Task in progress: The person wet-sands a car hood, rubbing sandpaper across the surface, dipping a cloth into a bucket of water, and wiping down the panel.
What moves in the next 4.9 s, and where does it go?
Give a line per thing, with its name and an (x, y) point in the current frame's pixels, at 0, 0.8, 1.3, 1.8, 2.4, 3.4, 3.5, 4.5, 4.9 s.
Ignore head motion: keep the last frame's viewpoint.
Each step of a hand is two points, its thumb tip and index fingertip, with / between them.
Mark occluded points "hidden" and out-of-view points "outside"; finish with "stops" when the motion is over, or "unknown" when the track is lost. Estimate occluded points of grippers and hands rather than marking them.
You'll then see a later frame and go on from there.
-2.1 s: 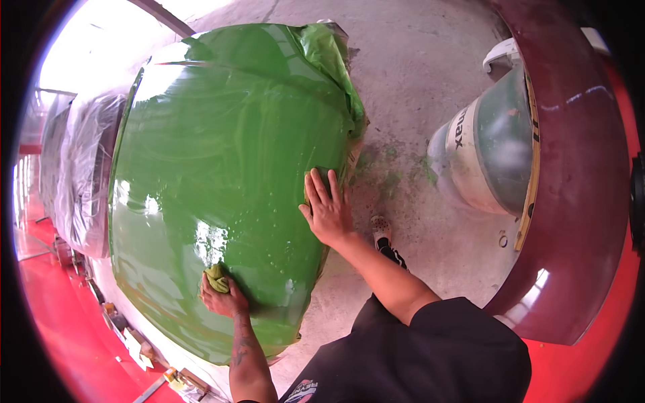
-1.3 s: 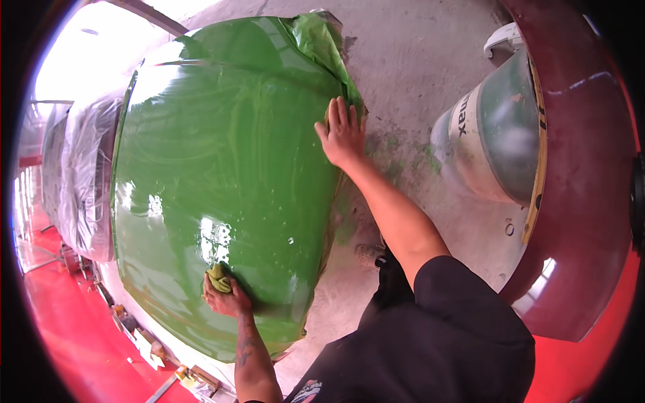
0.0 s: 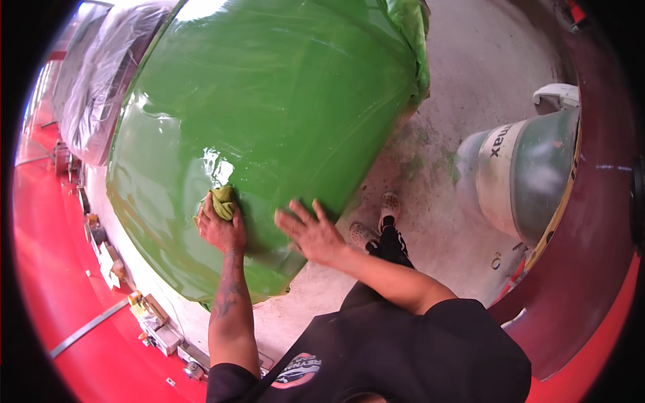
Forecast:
yellow-green cloth: (221, 204) (215, 209) (218, 210) (219, 211) (221, 215) (220, 215) (221, 217) (220, 208) (221, 216)
dark gray sandpaper sheet: (298, 216) (318, 70) (291, 109) (295, 167) (263, 150) (244, 120) (260, 127) (222, 74) (322, 108)
left hand: (230, 206)/(205, 195) (230, 211)/(204, 197) (236, 212)/(208, 198) (237, 213)/(210, 199) (241, 217)/(210, 204) (242, 208)/(210, 200) (243, 208)/(211, 201) (246, 202)/(211, 192) (245, 212)/(212, 202)
right hand: (293, 226)/(284, 200) (307, 90)/(307, 63) (289, 138)/(280, 107) (306, 200)/(283, 175) (281, 175)/(256, 161) (251, 134)/(227, 121) (276, 144)/(248, 130) (231, 86)/(215, 76) (335, 136)/(306, 114)

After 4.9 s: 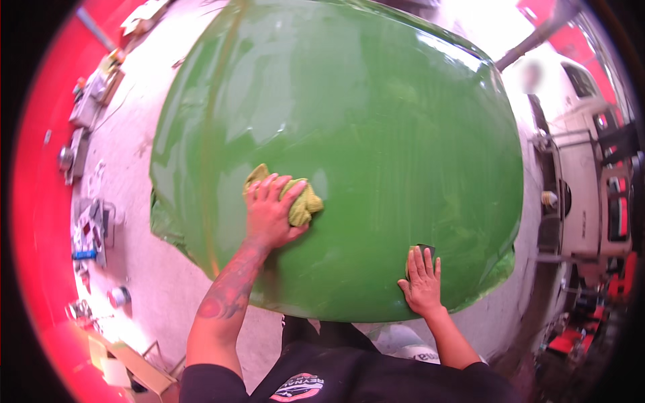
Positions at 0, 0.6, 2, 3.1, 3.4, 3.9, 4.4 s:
dark gray sandpaper sheet: (421, 257) (431, 232) (446, 211) (483, 157) (451, 275) (480, 180) (487, 198)
left hand: (302, 222)/(300, 183) (293, 218)/(296, 181) (284, 214)/(288, 180) (283, 216)/(286, 181) (279, 217)/(282, 182) (278, 215)/(283, 182) (278, 209)/(283, 176)
right hand: (400, 274)/(412, 243) (410, 245)/(423, 217) (426, 230)/(443, 205) (467, 163)/(478, 152) (427, 288)/(450, 267) (464, 187)/(478, 177) (471, 201)/(487, 190)

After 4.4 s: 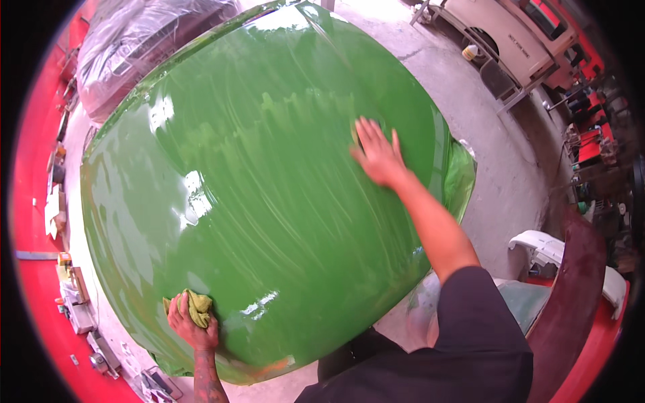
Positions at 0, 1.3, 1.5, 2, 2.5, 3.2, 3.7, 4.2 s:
dark gray sandpaper sheet: (367, 133) (325, 135) (294, 98) (235, 111) (222, 178) (198, 174) (226, 210) (262, 209)
left hand: (205, 315)/(183, 295) (210, 319)/(186, 298) (212, 317)/(186, 297) (220, 316)/(191, 296) (222, 318)/(192, 298) (223, 315)/(193, 295) (223, 320)/(193, 300) (223, 321)/(194, 301)
right hand: (352, 153)/(361, 124) (319, 162)/(317, 131) (286, 124)/(285, 100) (235, 134)/(229, 113) (230, 206)/(214, 183) (207, 197)/(193, 175) (237, 223)/(217, 204) (265, 227)/(244, 202)

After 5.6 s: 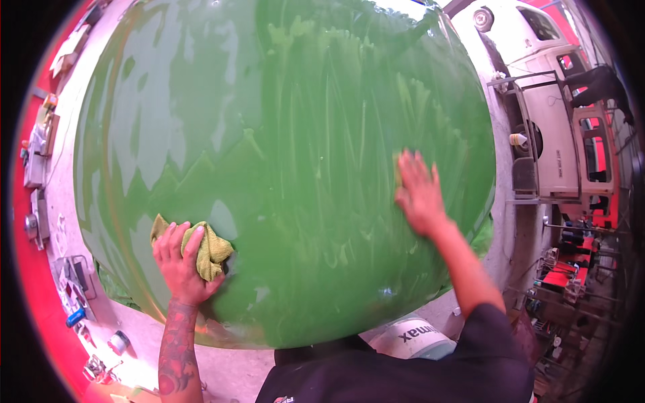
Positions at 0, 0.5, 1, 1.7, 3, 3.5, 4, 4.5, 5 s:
yellow-green cloth: (200, 248) (195, 247) (200, 239) (194, 239) (200, 215) (201, 209) (197, 204) (193, 200) (190, 202)
dark gray sandpaper sheet: (409, 167) (420, 194) (441, 116) (457, 150) (300, 298) (326, 302) (331, 307) (393, 285) (396, 280)
left hand: (225, 266)/(199, 228) (214, 261)/(196, 225) (211, 257)/(197, 220) (204, 251)/(192, 218) (217, 224)/(199, 199) (215, 216)/(197, 192) (212, 212)/(189, 186) (209, 209)/(186, 183) (205, 209)/(185, 184)
right hand: (398, 190)/(403, 154) (407, 216)/(417, 184) (429, 132)/(438, 113) (445, 163)/(456, 145) (286, 301)/(311, 284) (300, 303)/(331, 296) (308, 306)/(340, 302) (377, 281)/(400, 280) (387, 274)/(410, 276)

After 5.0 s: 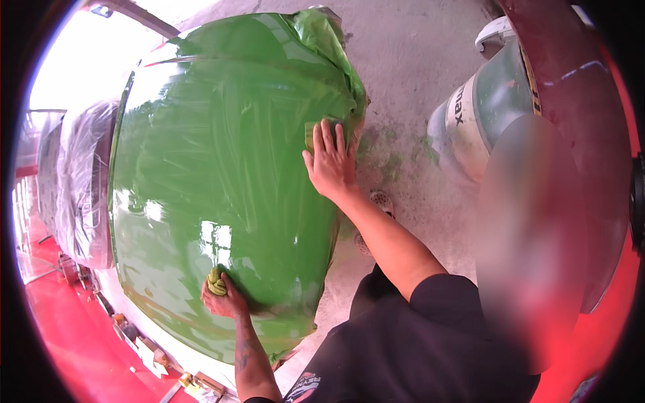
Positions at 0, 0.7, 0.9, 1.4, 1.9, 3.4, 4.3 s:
yellow-green cloth: (216, 282) (224, 285) (225, 282) (226, 281) hidden (227, 273) (211, 226)
dark gray sandpaper sheet: (324, 135) (327, 190) (338, 159) (316, 226) (314, 235) (279, 188) (236, 191)
right hand: (310, 145)/(324, 119) (322, 214)/(321, 181) (329, 176)/(330, 146) (320, 242)/(306, 214) (314, 253)/(301, 226) (284, 217)/(267, 194) (258, 221)/(234, 208)

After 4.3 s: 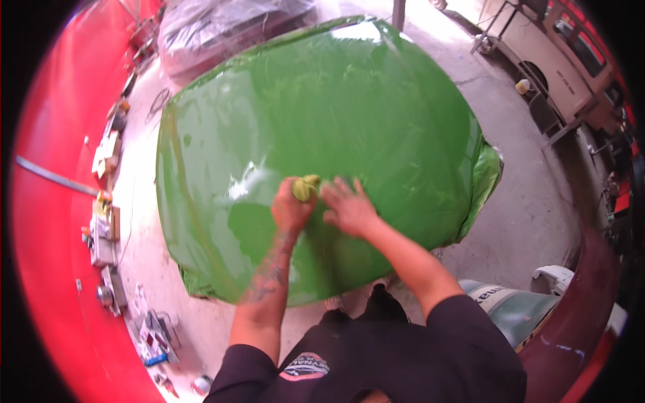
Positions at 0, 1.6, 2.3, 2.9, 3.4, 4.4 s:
yellow-green cloth: (304, 188) (250, 222) (253, 220) (253, 215) (254, 212) (241, 204)
dark gray sandpaper sheet: (340, 190) (288, 121) (310, 159) (340, 182) (379, 172) (429, 209)
left hand: (312, 192)/(298, 183) (268, 224)/(244, 210) (272, 221)/(248, 207) unknown
right hand: (327, 222)/(325, 196) (282, 136)/(277, 120) (301, 180)/(299, 156) (329, 201)/(335, 178) (360, 188)/(375, 168) (411, 214)/(426, 201)

